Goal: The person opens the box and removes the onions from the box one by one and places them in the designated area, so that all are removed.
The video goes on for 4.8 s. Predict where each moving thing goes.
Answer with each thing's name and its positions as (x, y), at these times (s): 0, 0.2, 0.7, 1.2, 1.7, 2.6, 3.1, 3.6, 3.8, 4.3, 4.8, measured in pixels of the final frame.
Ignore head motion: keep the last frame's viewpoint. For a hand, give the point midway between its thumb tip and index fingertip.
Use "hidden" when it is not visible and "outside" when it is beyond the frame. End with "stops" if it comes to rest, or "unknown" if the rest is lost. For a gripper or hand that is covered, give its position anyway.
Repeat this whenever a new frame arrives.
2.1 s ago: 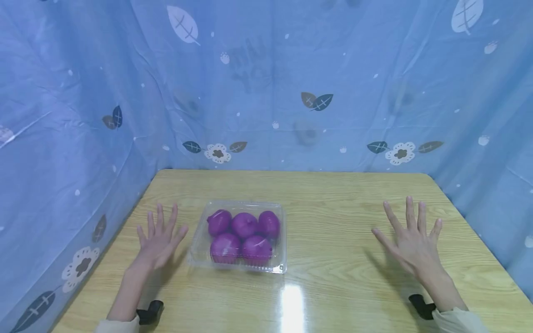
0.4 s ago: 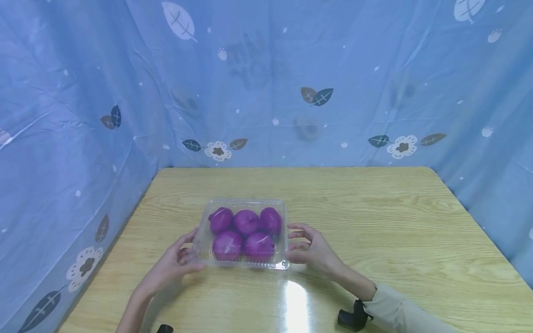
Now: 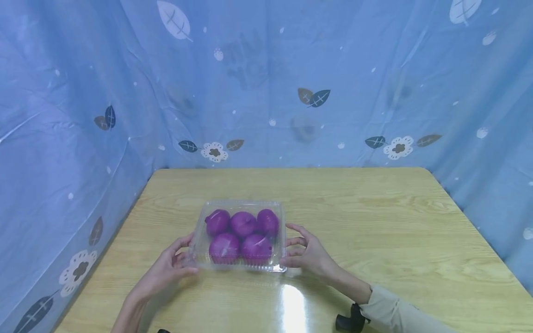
right hand: (285, 244) (285, 245) (285, 246) (284, 247) (285, 251) (283, 272) (280, 279) (279, 261) (279, 264) (281, 227) (281, 158)

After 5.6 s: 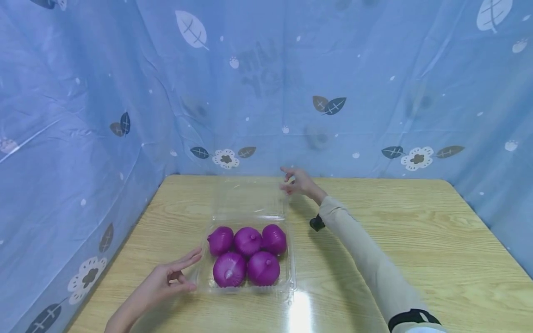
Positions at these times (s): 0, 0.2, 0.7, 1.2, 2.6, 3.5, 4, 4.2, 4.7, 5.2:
purple onion: (274, 239) (274, 239) (274, 239) (274, 239) (274, 239) (275, 246) (276, 244) (276, 244) (278, 229) (286, 233)
right hand: (282, 178) (282, 182) (282, 185) (289, 182) (292, 232) (274, 249) (275, 246) (274, 249) (273, 232) (283, 231)

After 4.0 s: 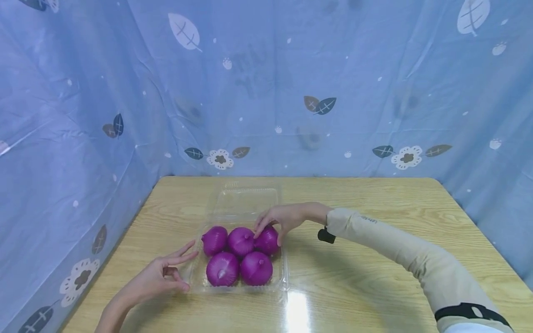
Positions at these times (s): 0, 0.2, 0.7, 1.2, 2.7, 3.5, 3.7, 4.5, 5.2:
purple onion: (266, 240) (267, 240) (268, 223) (275, 228) (322, 247) (311, 203) (308, 195) (297, 192) (300, 192)
right hand: (268, 244) (267, 247) (266, 230) (276, 229) (321, 252) (311, 204) (308, 195) (296, 191) (300, 191)

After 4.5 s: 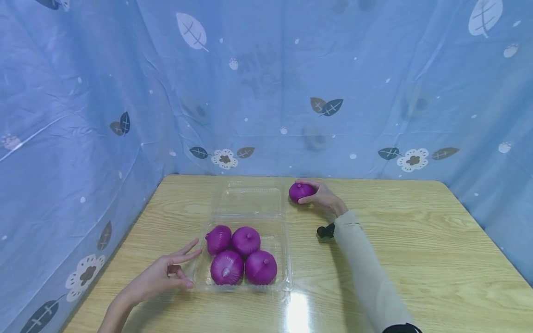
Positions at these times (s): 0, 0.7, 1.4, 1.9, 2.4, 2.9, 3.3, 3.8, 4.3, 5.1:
right hand: (300, 192) (304, 192) (308, 191) (325, 189) (342, 189) (345, 195) (336, 221) (319, 265) (282, 275) (258, 275)

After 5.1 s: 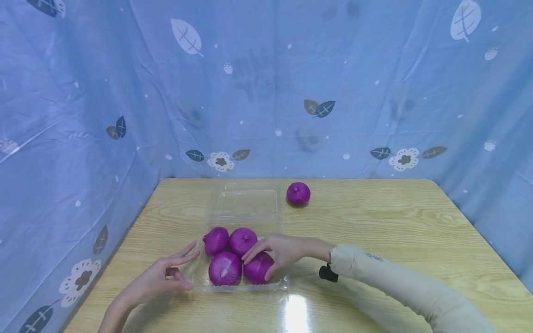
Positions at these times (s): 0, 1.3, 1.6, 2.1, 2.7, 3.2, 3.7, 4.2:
purple onion: (259, 267) (273, 260) (287, 261) (314, 266) (337, 271) (345, 235) (343, 198) (345, 188)
right hand: (255, 274) (266, 272) (280, 273) (310, 271) (338, 273) (344, 234) (343, 197) (343, 186)

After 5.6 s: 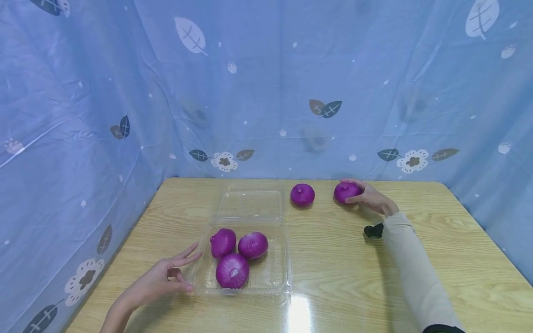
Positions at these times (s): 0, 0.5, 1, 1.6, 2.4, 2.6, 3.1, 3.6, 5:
right hand: (346, 192) (347, 195) (349, 195) (365, 192) (346, 224) (335, 245) (313, 260) (273, 245) (258, 261)

